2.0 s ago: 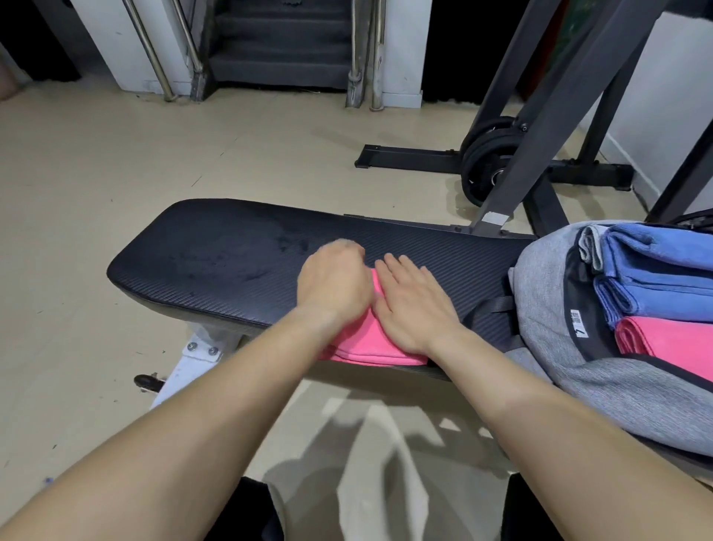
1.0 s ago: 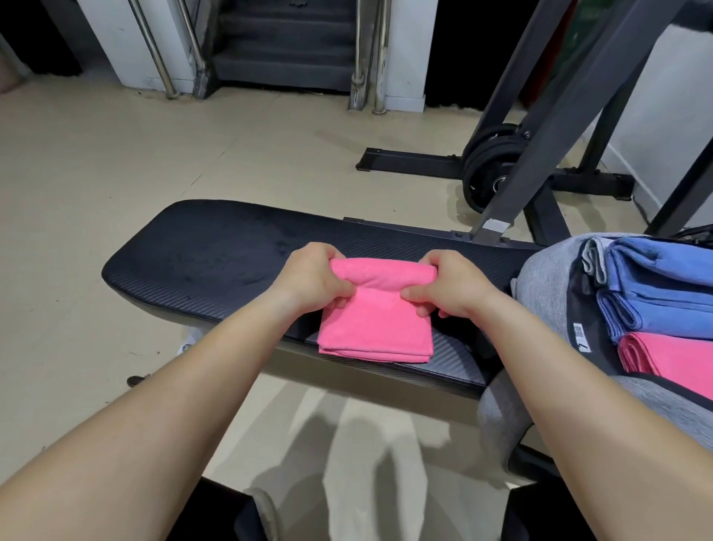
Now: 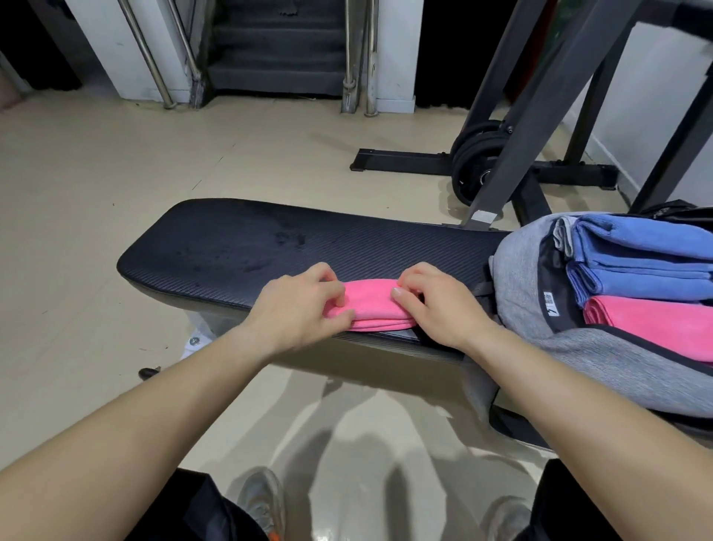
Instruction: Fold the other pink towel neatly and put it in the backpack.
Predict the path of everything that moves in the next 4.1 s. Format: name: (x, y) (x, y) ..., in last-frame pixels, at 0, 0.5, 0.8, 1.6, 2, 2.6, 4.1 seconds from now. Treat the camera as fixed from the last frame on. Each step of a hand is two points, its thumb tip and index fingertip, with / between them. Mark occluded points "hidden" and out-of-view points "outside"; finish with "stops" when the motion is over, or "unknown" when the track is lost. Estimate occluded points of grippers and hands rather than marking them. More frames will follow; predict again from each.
pink towel: (372, 305) (381, 306) (373, 308) (380, 313) (572, 251) (674, 292) (636, 308)
left hand: (352, 309)/(334, 310) (372, 275)/(358, 278) (367, 275)/(360, 275) (367, 307)/(347, 295) (556, 239)/(526, 218) (669, 281)/(627, 259) (642, 278)/(635, 243)
right hand: (393, 292)/(403, 306) (383, 301)/(398, 299) (380, 273)/(379, 262) (387, 317)/(396, 295) (612, 264)/(634, 226) outside (652, 285)/(646, 250)

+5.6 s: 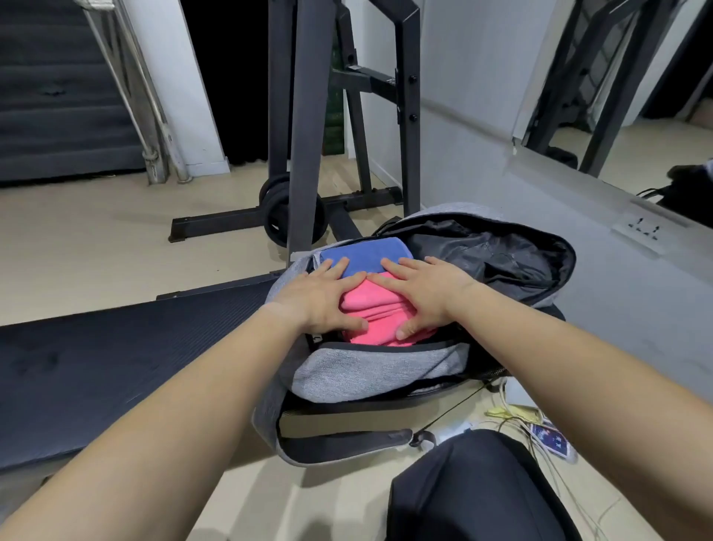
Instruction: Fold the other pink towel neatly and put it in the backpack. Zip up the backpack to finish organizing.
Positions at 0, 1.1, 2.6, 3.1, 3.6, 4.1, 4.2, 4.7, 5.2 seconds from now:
pink towel: (373, 294) (420, 308) hidden hidden hidden hidden hidden hidden hidden
gray and black backpack: (429, 307) (431, 313) (409, 299) (396, 295) (390, 292) (383, 292) stops
left hand: (368, 325)/(364, 268) (502, 216)/(513, 172) (271, 328)/(277, 328) (315, 310)/(320, 315) (461, 412)/(460, 365) (489, 395)/(480, 366) (493, 394)/(487, 365) (503, 386)/(495, 374) (506, 386)/(499, 374)
right hand: (394, 336)/(371, 270) (561, 217)/(557, 215) (299, 354)/(304, 355) (378, 318)/(372, 314) (504, 397)/(490, 371) (489, 396)/(504, 374) (496, 400)/(504, 380) (507, 394)/(509, 382) (509, 389)/(516, 382)

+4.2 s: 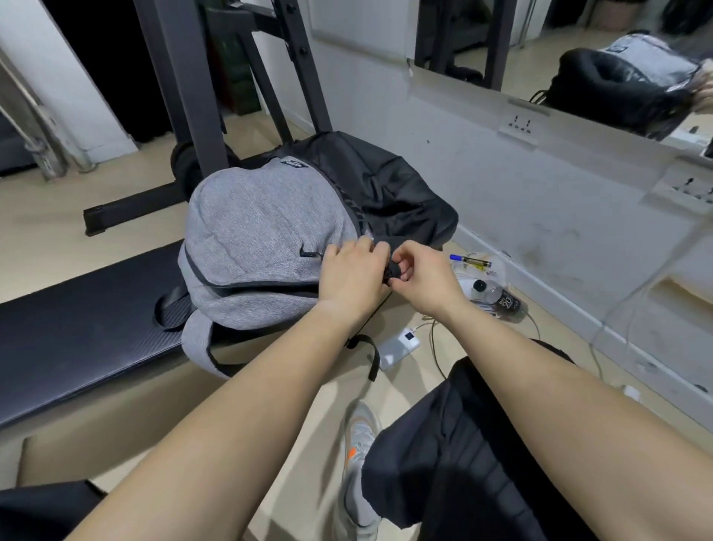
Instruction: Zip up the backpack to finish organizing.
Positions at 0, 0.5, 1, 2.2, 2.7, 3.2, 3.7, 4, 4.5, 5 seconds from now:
gray and black backpack: (301, 229) (303, 227) (303, 226) (303, 230) (305, 227) (306, 227) (296, 233) (281, 230) (283, 240) (268, 227)
left hand: (387, 279)/(378, 256) (391, 269)/(384, 261) (393, 269)/(388, 261) (382, 283)/(373, 259) (385, 276)/(374, 270) (372, 268)/(369, 271) (237, 282)/(243, 292) (233, 287)/(240, 294) (170, 270)/(179, 279) (164, 254)/(167, 260)
right hand: (393, 284)/(395, 266) (399, 277)/(398, 266) (399, 272)/(404, 264) (380, 283)/(387, 265) (383, 279)/(396, 268) (377, 270)/(380, 260) (319, 296)/(329, 275) (256, 290)/(261, 280) (288, 305)/(290, 301) (186, 268)/(196, 261)

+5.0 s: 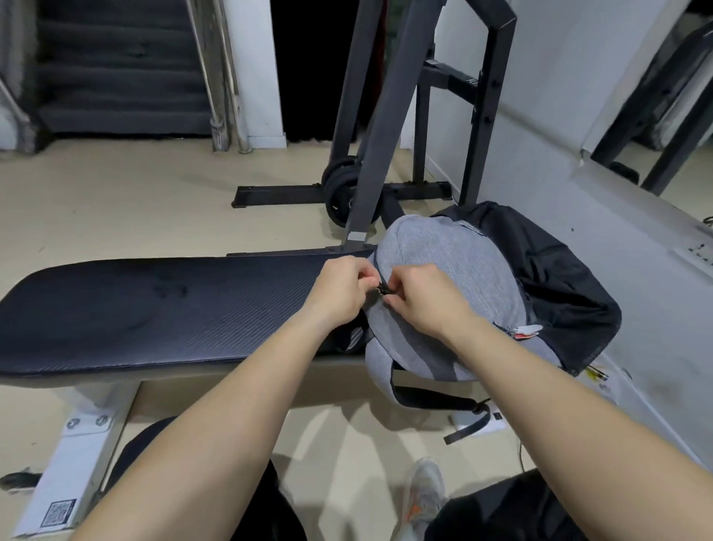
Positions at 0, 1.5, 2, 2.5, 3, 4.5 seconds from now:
gray and black backpack: (474, 290) (470, 315) (473, 314) (469, 322) (464, 322) (471, 319)
left hand: (371, 278)/(376, 285) (364, 242)/(368, 247) (363, 250)/(366, 254) (374, 238)/(374, 242) (379, 236)/(380, 238) (395, 263)/(380, 273)
right hand: (386, 297)/(396, 293) (398, 305)/(420, 304) (373, 274)/(388, 278) (385, 284)/(400, 283) (374, 282)/(391, 275) (462, 303)/(462, 272)

